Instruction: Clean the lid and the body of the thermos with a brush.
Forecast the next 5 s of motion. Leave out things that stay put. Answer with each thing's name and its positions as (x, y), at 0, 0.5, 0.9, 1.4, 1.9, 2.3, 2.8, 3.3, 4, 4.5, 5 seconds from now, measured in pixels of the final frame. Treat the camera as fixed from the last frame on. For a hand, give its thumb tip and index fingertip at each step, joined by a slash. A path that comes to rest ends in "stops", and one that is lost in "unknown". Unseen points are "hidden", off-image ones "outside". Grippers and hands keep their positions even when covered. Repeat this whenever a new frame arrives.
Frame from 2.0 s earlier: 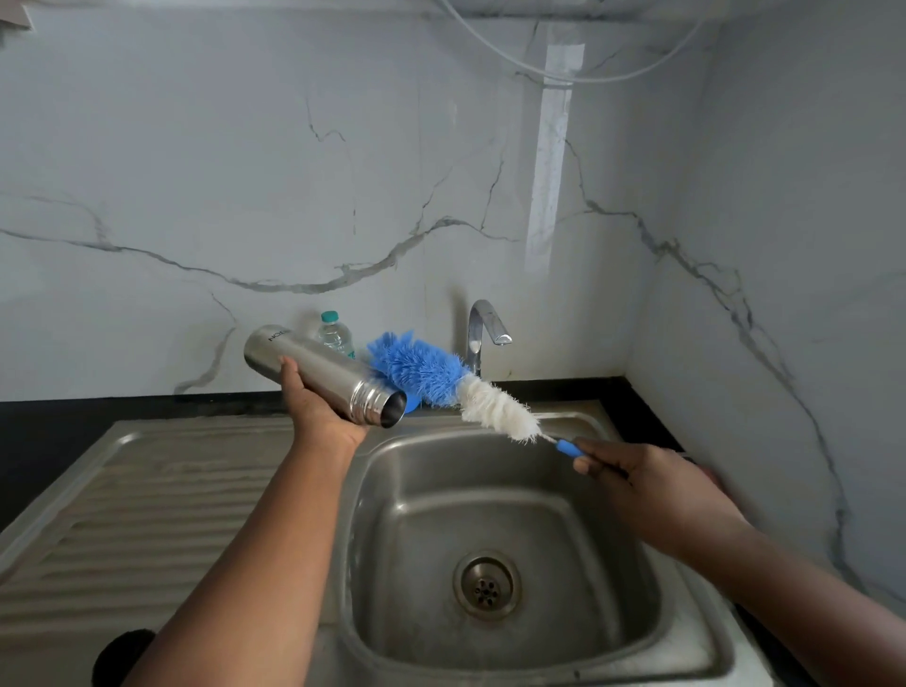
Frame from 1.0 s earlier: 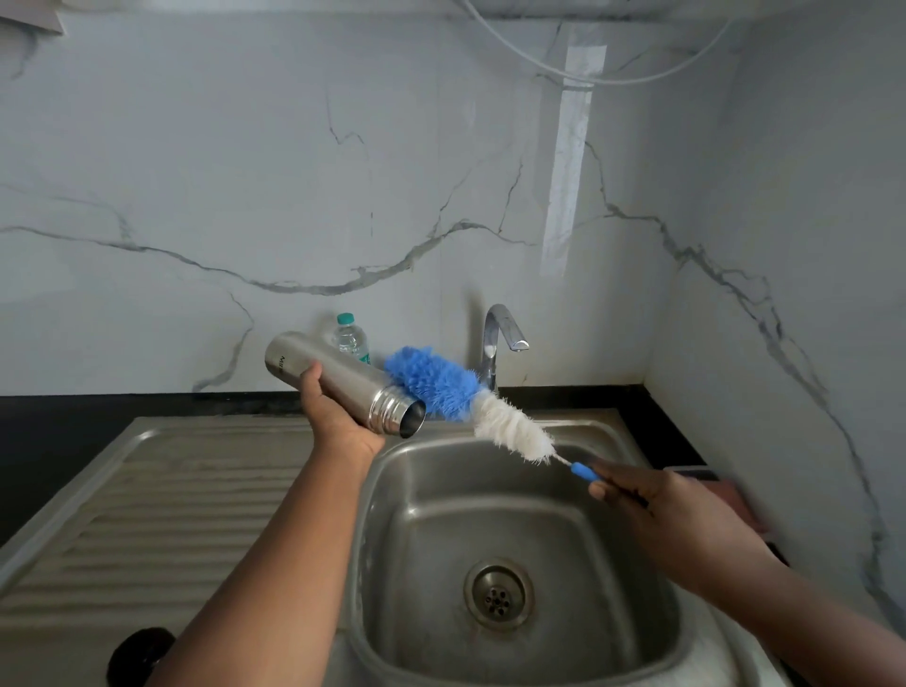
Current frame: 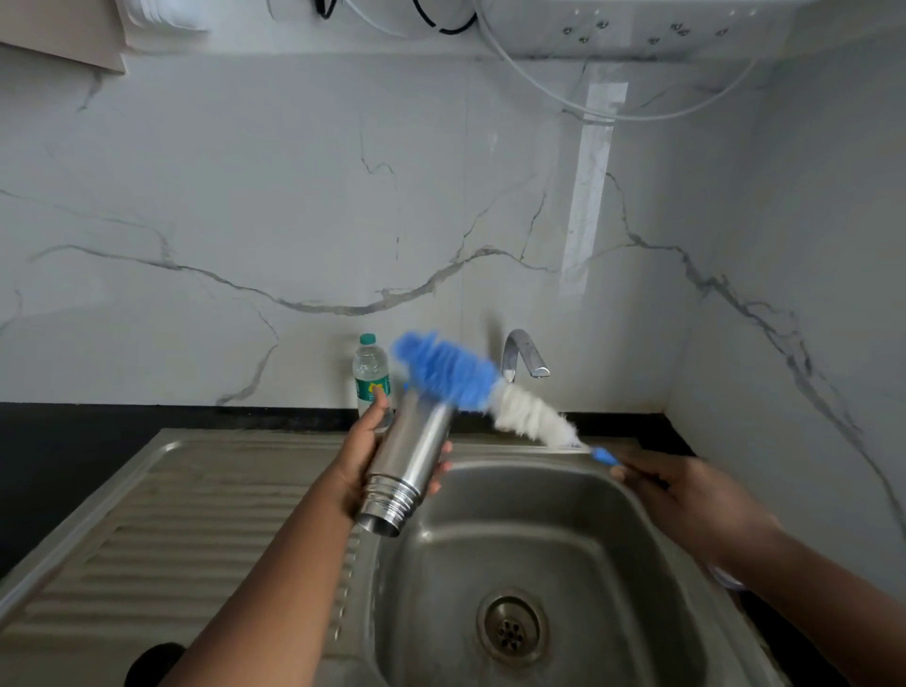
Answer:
steel thermos body: (413, 442) (422, 438) (424, 436) (424, 424) (427, 444) (430, 449) (422, 434) (417, 450) (412, 453) (417, 441) (426, 435)
blue and white bottle brush: (552, 428) (567, 421) (566, 420) (548, 504) (571, 426) (574, 435) (576, 509) (588, 441) (590, 467) (574, 415) (569, 428)
left hand: (410, 395)/(448, 441) (406, 411)/(446, 436) (432, 406)/(464, 437) (406, 417)/(421, 429) (437, 404)/(466, 426) (430, 404)/(452, 431) (425, 396)/(467, 416) (416, 394)/(466, 421) (427, 381)/(453, 408) (452, 445)/(425, 405) (456, 447)/(433, 396)
right hand: (614, 471)/(591, 453) (620, 472)/(601, 457) (622, 475)/(604, 461) (618, 512)/(593, 489) (622, 493)/(602, 475) (620, 499)/(607, 482) (643, 533)/(619, 504) (646, 543)/(625, 505) (649, 518)/(626, 483) (638, 459)/(620, 450) (628, 478)/(606, 459)

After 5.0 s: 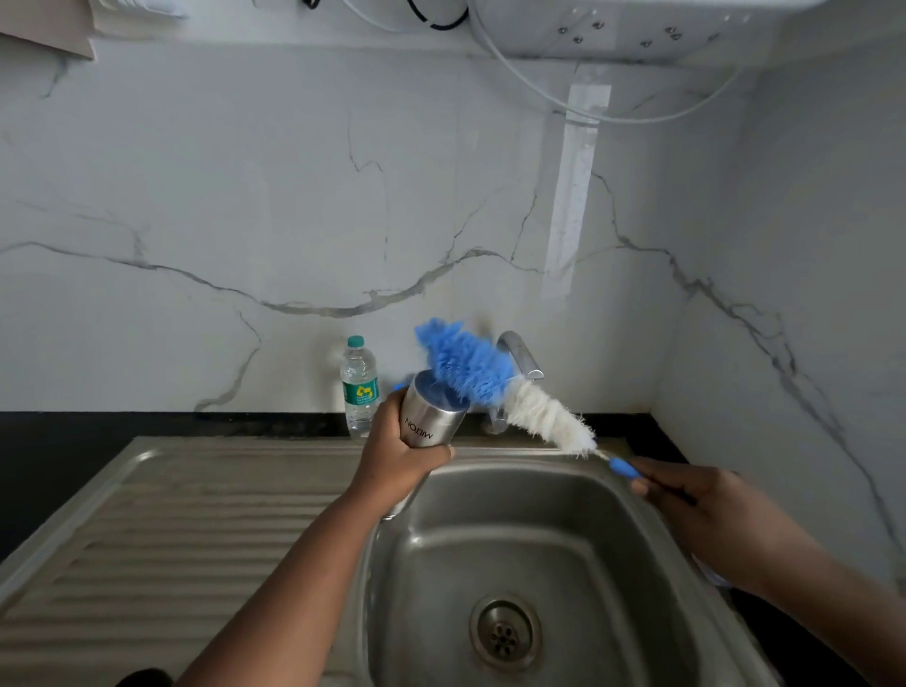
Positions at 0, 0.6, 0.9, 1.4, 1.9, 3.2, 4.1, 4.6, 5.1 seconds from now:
steel thermos body: (420, 441) (404, 445) (407, 444) (411, 446) (417, 447) (140, 486) outside outside outside
blue and white bottle brush: (569, 432) (562, 449) (570, 443) (558, 448) (557, 433) (256, 434) (28, 525) (38, 512) (157, 455)
left hand: (452, 452)/(427, 400) (438, 451)/(412, 402) (441, 452)/(414, 406) (446, 453)/(420, 406) (450, 454)/(421, 405) (190, 480)/(120, 433) outside outside (31, 427)/outside
right hand: (630, 482)/(608, 464) (631, 493)/(608, 475) (628, 486)/(610, 462) (647, 499)/(608, 470) (613, 482)/(591, 462) (345, 459)/(325, 447) (153, 526)/(126, 519) (161, 514)/(139, 507) (257, 470)/(241, 465)

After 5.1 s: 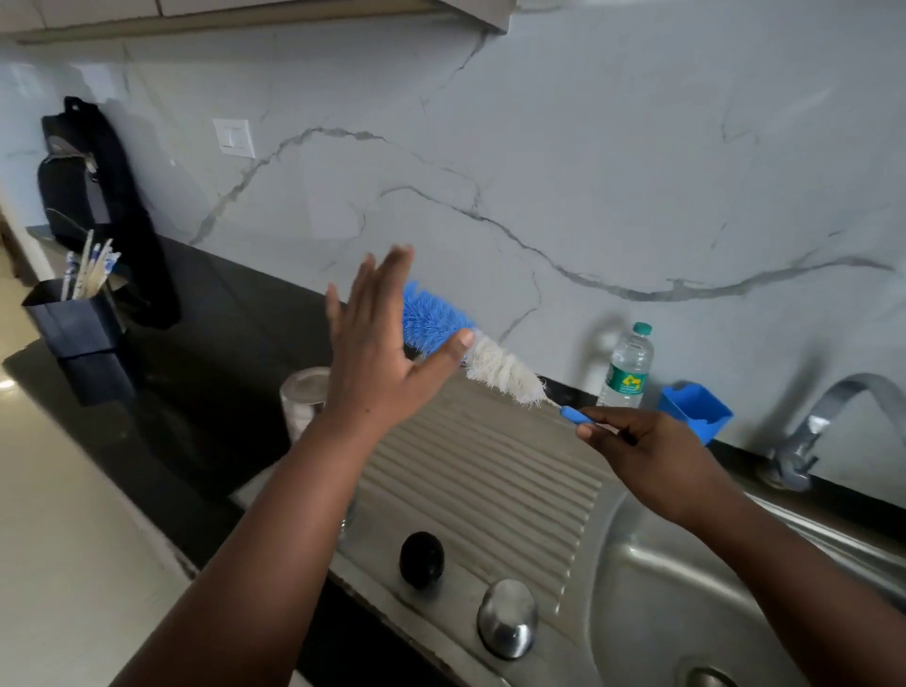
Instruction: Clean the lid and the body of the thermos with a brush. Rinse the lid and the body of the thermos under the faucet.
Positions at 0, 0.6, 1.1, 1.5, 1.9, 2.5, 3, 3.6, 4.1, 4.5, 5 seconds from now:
blue and white bottle brush: (521, 381) (877, 365) (819, 351) (753, 358) (757, 356) (752, 347) stops
steel cup-shaped thermos lid: (507, 618) (507, 618) (507, 618) (507, 618) (507, 618) (507, 618) (507, 618) (514, 626) (662, 542) (770, 545) (798, 523)
left hand: (467, 329)/(405, 249) (648, 431)/(623, 341) (656, 446)/(626, 366) (659, 466)/(626, 392) (666, 481)/(637, 407) (656, 487)/(628, 408) (616, 487)/(583, 407) (532, 666)/(536, 587) (697, 566)/(663, 508) (798, 540)/(785, 543) (802, 505)/(820, 528)
right hand: (580, 426)/(565, 414) outside (888, 324)/(870, 332) (808, 318)/(796, 329) (819, 325)/(808, 338) (806, 326)/(778, 312) (752, 346)/(724, 331) (610, 511)/(578, 482) (735, 571)/(704, 517) (848, 592)/(835, 543) (813, 467)/(800, 458)

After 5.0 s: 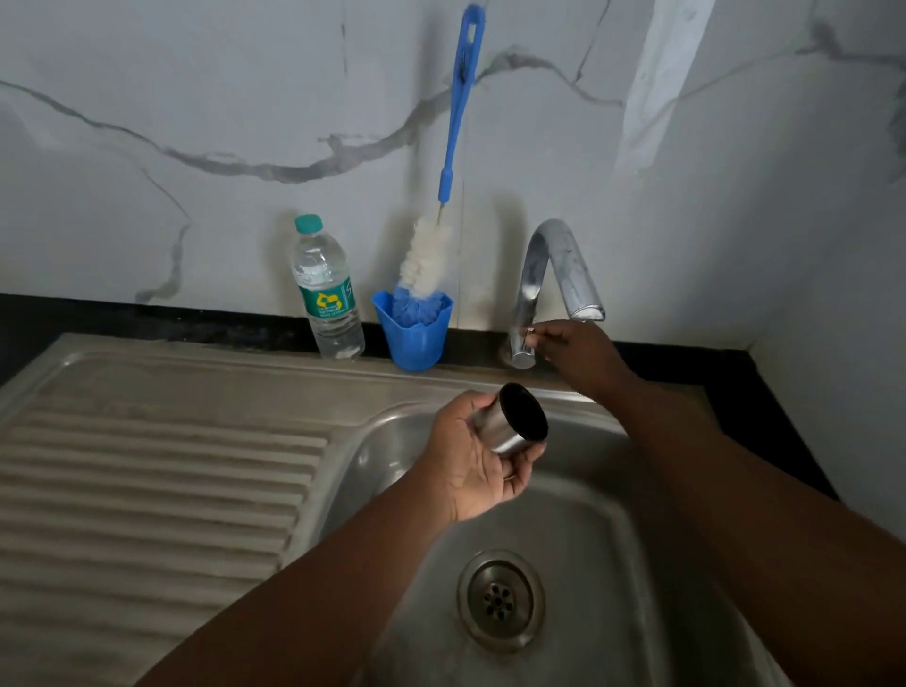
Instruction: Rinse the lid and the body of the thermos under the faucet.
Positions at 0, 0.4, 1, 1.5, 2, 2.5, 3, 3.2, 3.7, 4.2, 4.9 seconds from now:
steel cup-shaped thermos lid: (510, 421) (530, 428) (518, 444) (516, 477) (529, 479) (544, 488) (538, 463) (516, 453) (509, 493) (510, 460) (510, 450)
left hand: (505, 404)/(534, 414) (517, 411)/(561, 428) (509, 425)/(540, 445) (510, 453)/(538, 476) (531, 451)/(557, 496) (544, 449)/(574, 492) (576, 476)/(523, 461) (543, 470)/(510, 452) (528, 467)/(547, 477) (501, 441)/(536, 448) (496, 445)/(532, 447)
right hand: (530, 341)/(522, 333) (520, 347)/(509, 345) (553, 350)/(540, 342) (495, 497)/(493, 473) (507, 469)/(511, 483) (534, 458)/(535, 469) (552, 441)/(519, 447) (549, 430)/(501, 444) (516, 474)/(504, 463) (504, 477)/(534, 427) (510, 480)/(550, 438)

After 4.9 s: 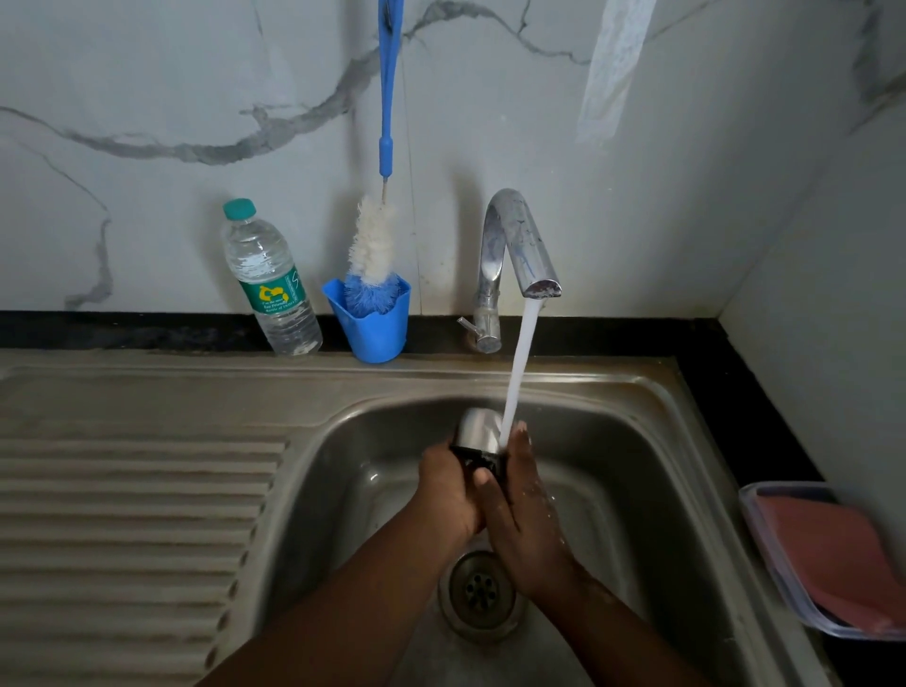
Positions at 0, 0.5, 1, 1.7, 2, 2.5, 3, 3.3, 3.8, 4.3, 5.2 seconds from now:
steel cup-shaped thermos lid: (480, 439) (491, 449) (498, 472) (497, 464) (494, 447) (495, 457) (512, 466) (523, 461) (480, 463) (493, 454) (501, 461)
left hand: (467, 434)/(504, 433) (454, 424)/(509, 446) (448, 401)/(485, 441) (433, 410)/(490, 449) (452, 410)/(516, 440) (457, 427)/(518, 449) (483, 420)/(519, 449) (499, 439)/(520, 441) (477, 447)/(501, 454) (478, 434)/(515, 442) (476, 439)/(509, 448)
right hand: (479, 471)/(520, 423) (482, 464)/(504, 428) (470, 517)/(493, 452) (497, 486)/(514, 437) (489, 468)/(500, 414) (485, 482)/(492, 420) (484, 472)/(507, 426) (506, 472)/(516, 436) (470, 515)/(490, 449) (483, 492)/(518, 435) (533, 447)/(502, 451)

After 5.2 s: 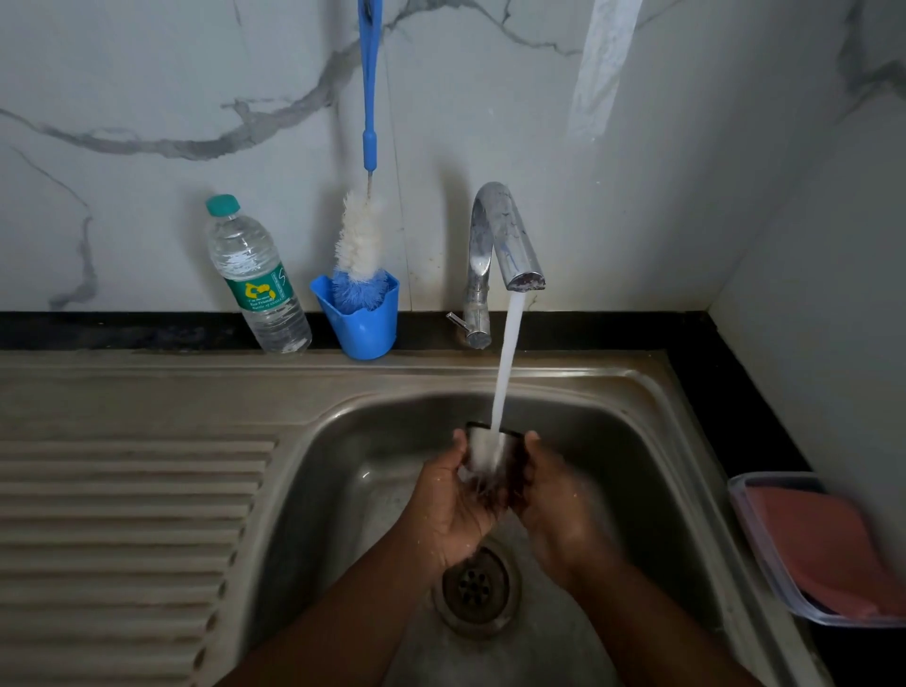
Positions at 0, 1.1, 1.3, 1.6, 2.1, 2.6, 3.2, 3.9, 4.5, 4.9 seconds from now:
steel cup-shaped thermos lid: (491, 456) (504, 459) (484, 452) (478, 500) (502, 471) (458, 542) outside outside stops
black thermos stopper: hidden hidden hidden hidden outside outside outside outside (474, 460) (499, 450)
left hand: (467, 434)/(500, 443) (524, 483)/(502, 438) (512, 471)/(484, 435) (496, 550)/(477, 477) (476, 616)/(418, 460) (380, 635)/(346, 510) outside outside (499, 490)/(477, 434) (527, 458)/(504, 440)
right hand: (523, 441)/(493, 446) (513, 472)/(479, 489) (529, 467)/(514, 475) (509, 525)/(512, 479) (462, 513)/(518, 440) (425, 570)/(459, 510) outside outside/(45, 655) (524, 570)/(536, 505) (503, 467)/(505, 411)

